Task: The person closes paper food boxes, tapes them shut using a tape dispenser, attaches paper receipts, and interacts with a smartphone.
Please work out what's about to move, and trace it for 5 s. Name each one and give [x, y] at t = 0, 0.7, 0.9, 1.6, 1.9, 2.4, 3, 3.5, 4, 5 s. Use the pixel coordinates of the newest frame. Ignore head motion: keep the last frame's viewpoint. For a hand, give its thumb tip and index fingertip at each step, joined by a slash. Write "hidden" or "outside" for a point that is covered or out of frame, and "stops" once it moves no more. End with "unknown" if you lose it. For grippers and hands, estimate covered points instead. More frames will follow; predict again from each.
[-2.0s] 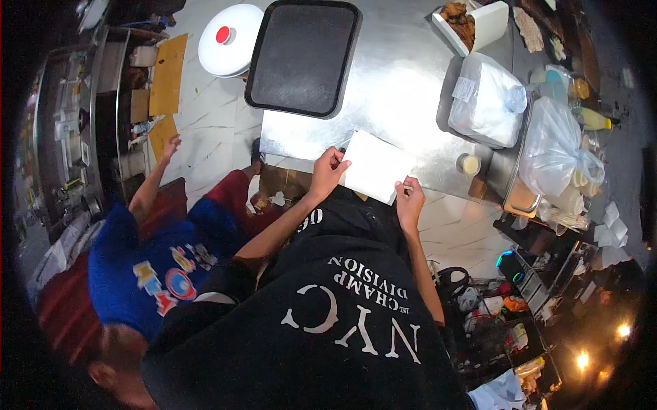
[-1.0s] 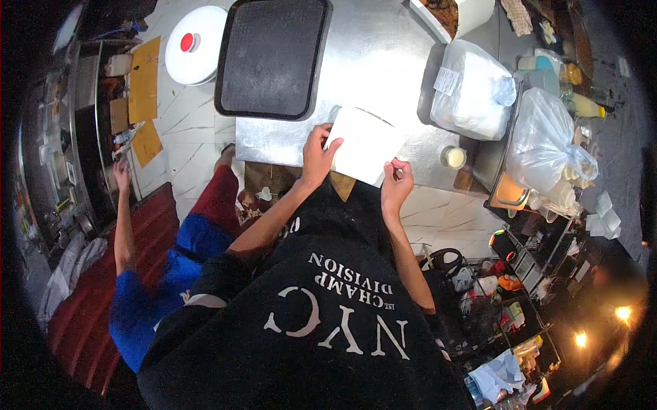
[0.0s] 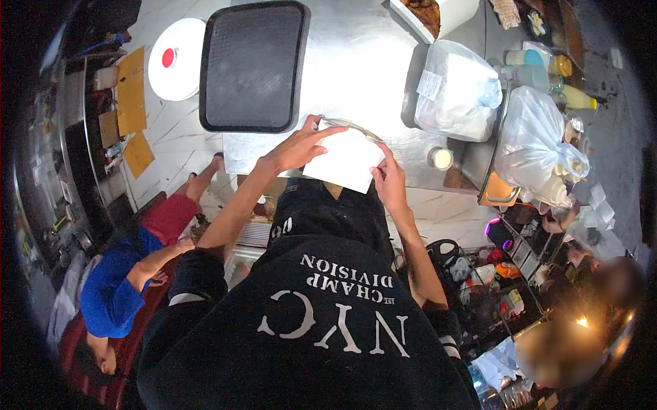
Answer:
white paper food box: [344, 157] [343, 154] [341, 155] [349, 164] [350, 167] [347, 160] [393, 154] [383, 153] stops
left hand: [325, 150]/[345, 128] [327, 148]/[325, 110] [327, 150]/[332, 117] [331, 154]/[340, 127] [329, 157]/[344, 132] [328, 153]/[331, 118] [367, 142]/[366, 108] [359, 141]/[351, 101] [330, 162]/[314, 152] [479, 248]/[472, 248]
right hand: [373, 170]/[379, 144] [372, 170]/[389, 137] [373, 167]/[382, 135] [375, 171]/[380, 143] [374, 175]/[382, 142] [375, 171]/[383, 141] [421, 172]/[429, 141] [407, 166]/[422, 134] [458, 249]/[458, 237] [577, 196]/[573, 207]

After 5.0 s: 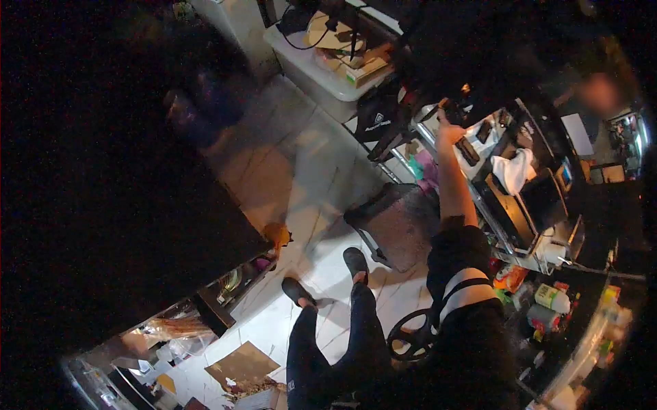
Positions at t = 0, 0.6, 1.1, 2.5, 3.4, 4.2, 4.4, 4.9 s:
black tape dispenser: [453, 111] [440, 160] [254, 385] [146, 380] [142, 364] stops
left hand: [256, 394]/[258, 394] [274, 407]/[278, 406] outside/[201, 408] [133, 373]/[135, 363] [129, 367]/[128, 360] [133, 372]/[133, 368] [127, 372]/[123, 365] [135, 368]/[134, 364]
right hand: [439, 110]/[463, 127] [456, 182]/[451, 174] [262, 405]/[264, 390] [155, 397]/[160, 399] [150, 381]/[147, 372] [136, 370]/[135, 365] stops

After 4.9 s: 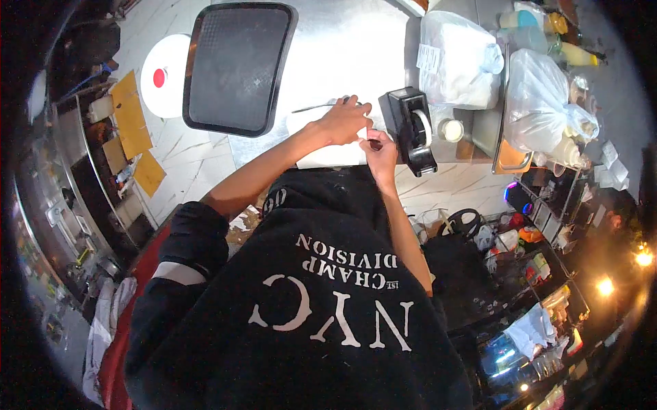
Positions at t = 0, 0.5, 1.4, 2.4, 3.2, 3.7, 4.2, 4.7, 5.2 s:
white paper food box: [328, 138] [321, 144] [321, 147] [322, 147] [321, 144] [321, 146] [325, 150] [322, 147] [318, 148]
strip of clear tape: hidden hidden [434, 177] [424, 177] [420, 179] [416, 178] [411, 176] [383, 173] [354, 149]
left hand: [355, 139]/[366, 129] [350, 151]/[359, 144] [344, 156]/[354, 147] [345, 158]/[354, 148] [344, 158]/[355, 147] [344, 158]/[354, 147] [346, 157]/[358, 147] [344, 157]/[354, 147] [338, 152]/[355, 145]
right hand: [360, 140]/[367, 134] [358, 164]/[362, 156] [435, 180]/[438, 195] [425, 173]/[423, 181] [421, 172]/[419, 172] [418, 175]/[417, 176] [409, 173]/[406, 178] [379, 178]/[381, 177] [353, 156]/[357, 155]

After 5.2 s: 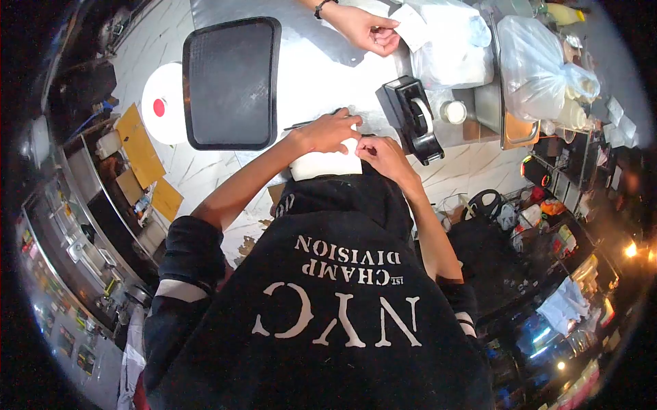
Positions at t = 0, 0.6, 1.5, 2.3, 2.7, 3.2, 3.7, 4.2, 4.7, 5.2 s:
left hand: [344, 152]/[359, 142] [342, 149]/[360, 141] [347, 150]/[359, 141] [352, 150]/[361, 142] [349, 152]/[353, 146] [350, 156]/[356, 150] [352, 153]/[356, 146] stops
right hand: [358, 153]/[362, 152] [355, 149]/[362, 149] [364, 148]/[363, 147] [361, 145]/[364, 142] [352, 155]/[355, 152] [347, 157]/[353, 156] [349, 157]/[355, 154] [543, 114]/[553, 114] [538, 94]/[547, 85] [559, 88]/[565, 90]

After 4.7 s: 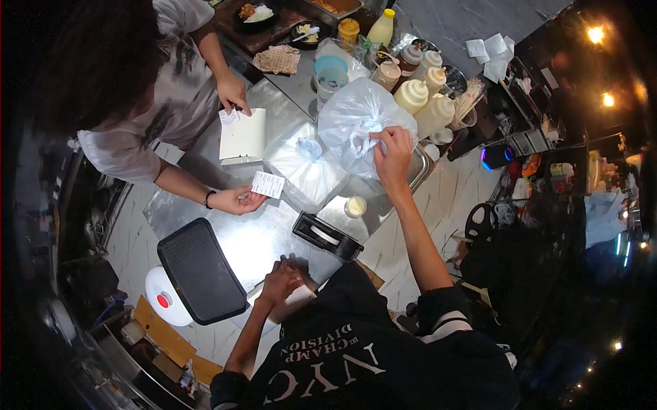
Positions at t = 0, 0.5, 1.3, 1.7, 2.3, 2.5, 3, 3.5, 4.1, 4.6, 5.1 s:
knotted plastic bag of food boxes: [364, 127] [371, 127] [375, 141] [378, 154] [379, 140] [372, 145] stops
small paper receipt: [268, 184] [268, 184] [268, 184] [268, 184] [268, 184] [268, 184] [271, 191] [272, 199] [287, 189] stops
right hand: [378, 147]/[375, 134] [393, 118]/[400, 112] [410, 125]/[397, 121] [412, 130]/[405, 122] [421, 122]/[404, 111] [392, 148]/[384, 134] [265, 212]/[271, 194] [263, 224]/[262, 209] [320, 163]/[321, 162] [315, 180]/[316, 178] [394, 179]/[407, 157]

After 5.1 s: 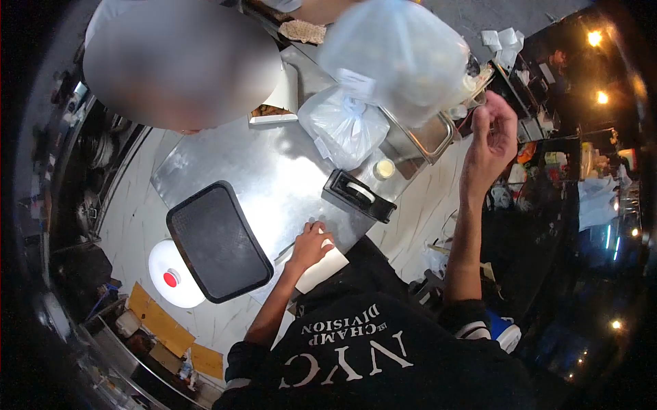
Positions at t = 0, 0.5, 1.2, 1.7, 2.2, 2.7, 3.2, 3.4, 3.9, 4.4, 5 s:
white paper food box: [313, 262] [311, 263] [307, 252] [304, 253] [304, 253] [308, 249] stops
strip of clear tape: hidden hidden hidden hidden hidden hidden [384, 205] [393, 212] [394, 215] [394, 215] [389, 215]
left hand: [331, 248]/[331, 243] [326, 249]/[330, 237] [286, 250]/[278, 242] stops
right hand: [478, 110]/[486, 95] [353, 245]/[352, 233] [343, 264]/[344, 257] [294, 236]/[289, 219] [292, 237]/[289, 225] [344, 212]/[343, 206] [384, 208]/[386, 211] [393, 210]/[396, 216] [393, 215]/[399, 223] [392, 215]/[396, 223] [390, 214]/[386, 217]

